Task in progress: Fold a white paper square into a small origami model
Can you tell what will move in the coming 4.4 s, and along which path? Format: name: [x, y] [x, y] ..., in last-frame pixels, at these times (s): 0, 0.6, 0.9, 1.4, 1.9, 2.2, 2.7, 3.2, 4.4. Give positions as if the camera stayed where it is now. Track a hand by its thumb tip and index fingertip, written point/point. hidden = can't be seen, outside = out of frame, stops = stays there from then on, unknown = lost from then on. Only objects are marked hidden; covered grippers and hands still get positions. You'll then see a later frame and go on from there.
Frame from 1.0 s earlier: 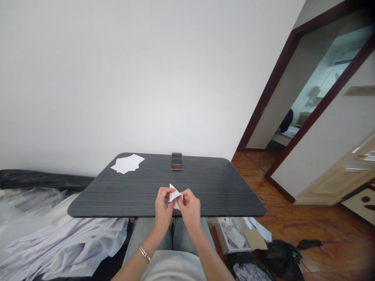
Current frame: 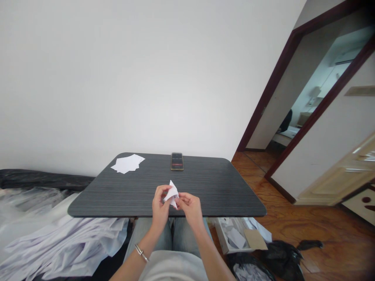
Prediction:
folded white origami paper: [172, 194] [174, 192] [174, 191] [174, 192] [176, 194] [177, 196] [178, 194] [177, 195] [178, 200]
left hand: [172, 195]/[173, 189] [177, 196]/[173, 181] [176, 194]/[176, 182] [175, 194]/[176, 183] [174, 194]/[177, 185] [173, 195]/[175, 188] [174, 196]/[175, 188] [172, 195]/[175, 190] [174, 200]/[178, 198]
right hand: [175, 199]/[174, 195] [183, 196]/[180, 191] [184, 195]/[179, 191] [183, 196]/[178, 193] [182, 198]/[178, 194] [183, 197]/[179, 193] [186, 195]/[182, 193] [186, 196]/[181, 193] [183, 195]/[182, 201]

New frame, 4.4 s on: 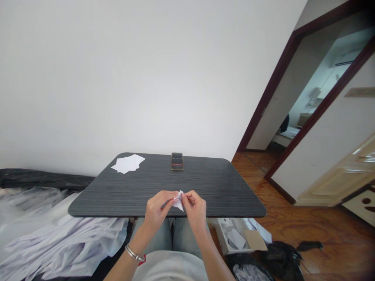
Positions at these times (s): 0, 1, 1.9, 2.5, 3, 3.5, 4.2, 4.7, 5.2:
left hand: [174, 200]/[179, 198] [174, 196]/[176, 194] [177, 201]/[182, 190] [177, 200]/[182, 192] [179, 204]/[185, 196] [169, 201]/[180, 190] [169, 200]/[178, 194] [167, 201]/[176, 189] [176, 198]/[177, 186]
right hand: [184, 195]/[182, 201] [182, 197]/[178, 200] [183, 193]/[180, 196] [177, 201]/[177, 197] [178, 201]/[178, 198] [176, 200]/[177, 197] [180, 198]/[175, 190] [178, 203]/[175, 198] [182, 198]/[179, 202]

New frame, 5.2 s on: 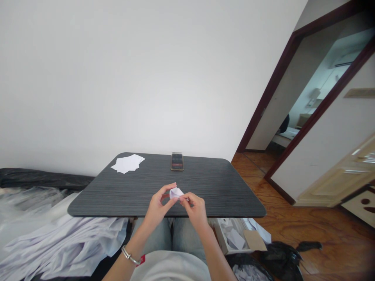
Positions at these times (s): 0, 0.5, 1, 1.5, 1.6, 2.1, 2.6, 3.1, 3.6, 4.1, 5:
right hand: [182, 198]/[179, 202] [181, 197]/[181, 200] [178, 198]/[181, 194] [175, 201]/[179, 200] [174, 203]/[177, 201] [180, 200]/[178, 194] [186, 198]/[181, 196] [182, 197]/[180, 194] [182, 193]/[180, 190] [179, 196]/[182, 199] [180, 196]/[180, 196]

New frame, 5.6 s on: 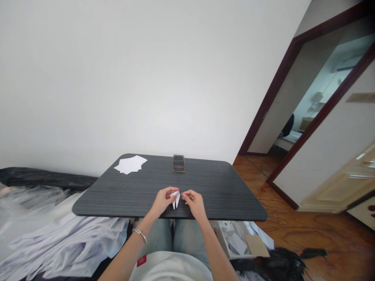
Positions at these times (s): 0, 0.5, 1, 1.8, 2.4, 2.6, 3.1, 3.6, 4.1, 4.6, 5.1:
left hand: [177, 197]/[179, 191] [175, 199]/[180, 193] [178, 201]/[181, 192] [180, 199]/[181, 197] [179, 198]/[181, 197] [178, 198]/[181, 197] [175, 198]/[181, 196] [177, 196]/[181, 194] [174, 193]/[174, 185] [177, 197]/[177, 184] [176, 194]/[172, 180]
right hand: [183, 195]/[182, 196] [180, 197]/[181, 194] [182, 196]/[182, 195] [182, 198]/[181, 198] [183, 198]/[179, 197] [183, 199]/[179, 199] [180, 201]/[178, 201] [181, 201]/[178, 203] [184, 197]/[181, 192] [179, 200]/[180, 201] [183, 196]/[181, 199]

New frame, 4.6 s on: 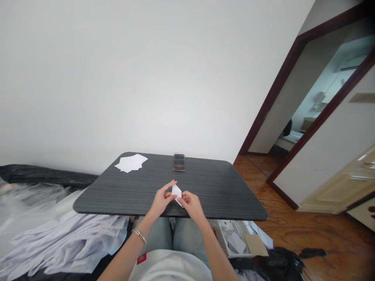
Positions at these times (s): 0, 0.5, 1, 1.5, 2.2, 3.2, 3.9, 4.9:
left hand: [177, 196]/[176, 183] [176, 193]/[171, 179] [177, 195]/[172, 179] [178, 197]/[173, 180] [174, 191]/[170, 179] [176, 193]/[176, 184] [177, 194]/[179, 194] [179, 198]/[177, 196]

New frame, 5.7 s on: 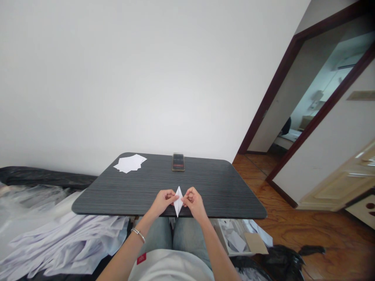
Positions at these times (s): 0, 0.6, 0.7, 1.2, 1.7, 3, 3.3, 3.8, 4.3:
left hand: [180, 197]/[177, 201] [179, 195]/[174, 200] [179, 195]/[177, 198] [179, 196]/[174, 203] [177, 193]/[176, 198] [172, 189]/[171, 193] [179, 196]/[178, 195] [172, 188]/[172, 193] [171, 187]/[171, 185]
right hand: [182, 198]/[187, 196] [180, 197]/[182, 202] [181, 196]/[182, 202] [180, 197]/[181, 202] [179, 198]/[181, 202] [179, 200]/[181, 204] stops

